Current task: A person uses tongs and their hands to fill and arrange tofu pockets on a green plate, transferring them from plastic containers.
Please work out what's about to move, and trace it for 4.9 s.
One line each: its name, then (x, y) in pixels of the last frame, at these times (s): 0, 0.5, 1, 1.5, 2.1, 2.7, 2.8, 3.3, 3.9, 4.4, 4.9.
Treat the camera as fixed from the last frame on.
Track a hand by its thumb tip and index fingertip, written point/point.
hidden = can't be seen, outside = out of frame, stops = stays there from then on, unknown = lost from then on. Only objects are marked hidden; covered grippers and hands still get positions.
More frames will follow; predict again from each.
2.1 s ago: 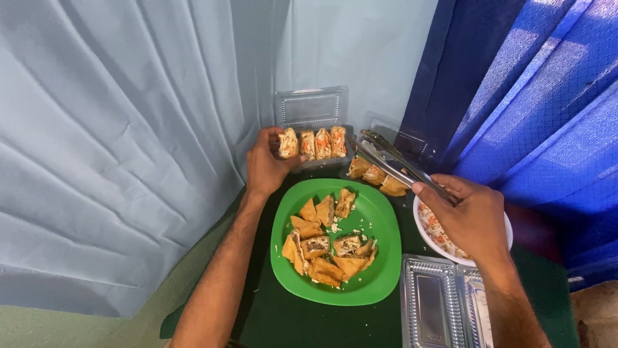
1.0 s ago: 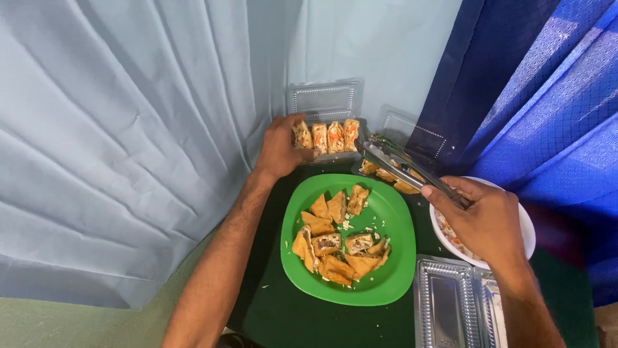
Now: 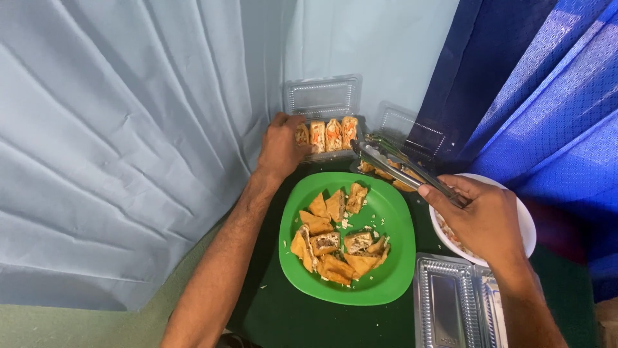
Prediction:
metal tongs: (404, 167) (403, 168) (402, 169) (402, 169) (401, 169) (458, 176) (467, 180) (492, 215) (473, 209) (476, 214) (476, 214)
left hand: (309, 150)/(304, 118) (301, 133)/(304, 123) (300, 135)/(304, 118) (301, 140)/(308, 122) (293, 141)/(300, 122) (306, 142)/(305, 120) (305, 142)/(302, 120) (306, 144)/(296, 123) (297, 144)/(298, 118) (289, 133)/(294, 123) (291, 130)/(295, 121)
right hand: (425, 189)/(436, 181) (425, 190)/(435, 184) (423, 191)/(434, 183) (423, 191)/(432, 183) (423, 191)/(431, 185) (485, 194)/(496, 198) (495, 199)/(506, 203) (514, 248)/(539, 232) (479, 243)/(507, 230) (342, 164)/(344, 140) (306, 146)/(297, 124)

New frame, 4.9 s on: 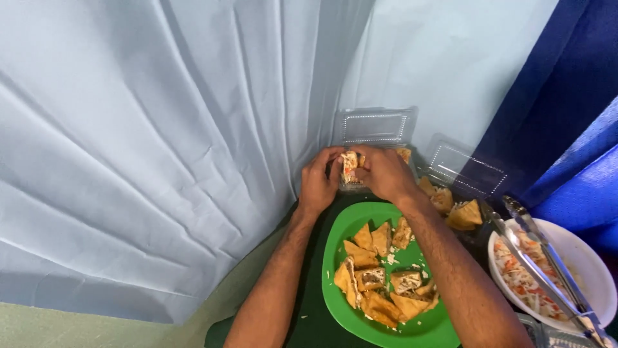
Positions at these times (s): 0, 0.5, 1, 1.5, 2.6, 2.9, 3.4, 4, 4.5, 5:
left hand: (340, 158)/(344, 150) (342, 164)/(343, 153) (338, 167)/(334, 156) (340, 166)/(337, 160) (340, 167)/(340, 163) stops
right hand: (354, 174)/(346, 152) (359, 169)/(354, 155) (356, 165)/(360, 152) (358, 164)/(355, 155) (358, 169)/(357, 160) (358, 178)/(361, 182) (358, 179)/(362, 188) (351, 183)/(345, 179) (353, 177)/(346, 171) (493, 225)/(513, 216)

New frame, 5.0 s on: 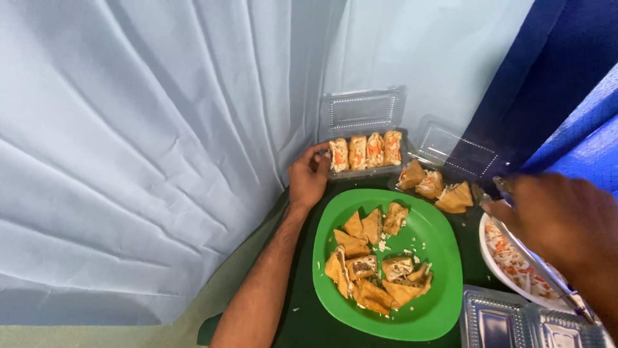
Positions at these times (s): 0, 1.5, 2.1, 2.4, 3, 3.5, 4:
metal tongs: (537, 253) (359, 172) (365, 166) (361, 168) (357, 170) (378, 166) (392, 172)
left hand: (326, 156)/(330, 147) (324, 155)/(329, 144) (333, 162)/(331, 144) (333, 162)/(331, 145) (336, 165)/(330, 144) (336, 162)/(329, 145) (325, 156)/(323, 150)
right hand: (483, 205)/(503, 195) (392, 173)/(380, 168) (398, 182)/(388, 164) (387, 194)/(380, 169) (369, 194)/(385, 176) (380, 190)/(408, 169) (397, 199)/(422, 177)

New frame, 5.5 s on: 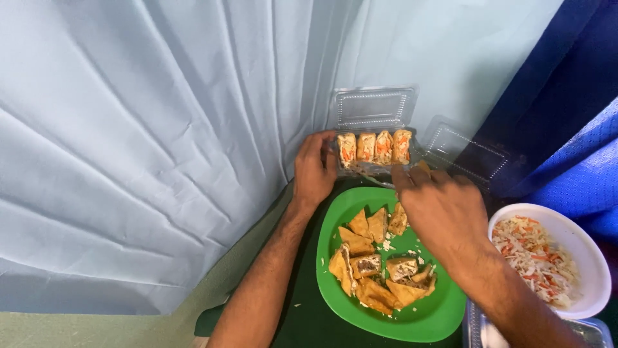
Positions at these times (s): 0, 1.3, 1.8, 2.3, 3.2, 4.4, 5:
metal tongs: (386, 176) (377, 170) (387, 168) (428, 164) (472, 228) (453, 263) (445, 254)
left hand: (329, 151)/(334, 135) (337, 156)/(339, 142) (340, 160)/(337, 145) (343, 161)/(340, 149) (358, 156)/(345, 164) (345, 153)/(337, 159) (343, 153)/(342, 151)
right hand: (417, 186)/(404, 180) (406, 175)/(393, 170) (420, 179)/(405, 172) (445, 194)/(458, 164) (493, 260)/(504, 228) (474, 286)/(476, 269) (468, 272)/(464, 260)

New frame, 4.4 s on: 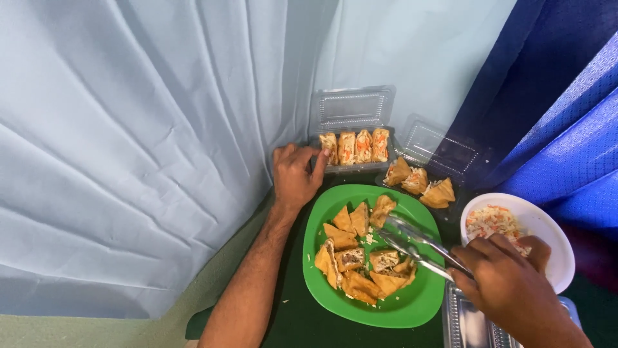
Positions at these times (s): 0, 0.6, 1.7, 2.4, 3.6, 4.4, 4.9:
clear clamshell container with four tofu pockets: (353, 129) (353, 129) (350, 129) (349, 132) (351, 141) (350, 129) (352, 128)
left hand: (327, 152)/(319, 159) (325, 153)/(324, 150) (338, 170)/(326, 165) (337, 171)/(327, 166) (338, 170)/(322, 131) (339, 169)/(329, 166) (342, 168)/(330, 166)
right hand: (452, 273)/(454, 257) (446, 259)/(442, 249) (363, 95)/(357, 89) (359, 108)/(361, 108) (379, 129)/(370, 123) (384, 99)/(374, 98) (390, 108)/(381, 104)

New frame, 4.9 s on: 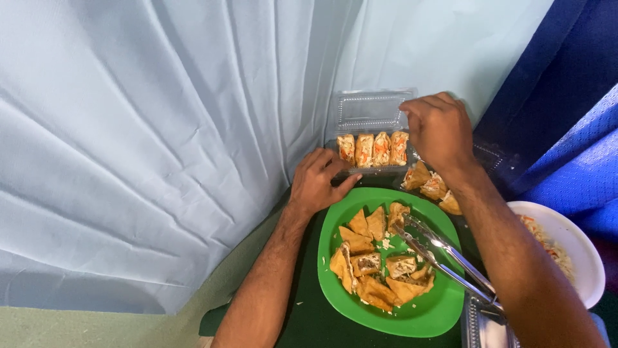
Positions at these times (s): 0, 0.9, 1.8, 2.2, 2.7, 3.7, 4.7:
metal tongs: (447, 258) (449, 263) (436, 260) (436, 263) (435, 264) (434, 248) (379, 176)
left hand: (359, 172)/(347, 170) (363, 170)/(346, 171) (348, 160)/(342, 163) (341, 156)/(331, 167) (357, 163)/(341, 169) (330, 154)/(333, 146) (337, 159)/(336, 143)
right hand: (412, 111)/(402, 107) (451, 290)/(459, 253) (439, 297)/(457, 265) (440, 296)/(457, 270) (448, 291)/(460, 266) (451, 281)/(467, 256) (385, 197)/(403, 185)

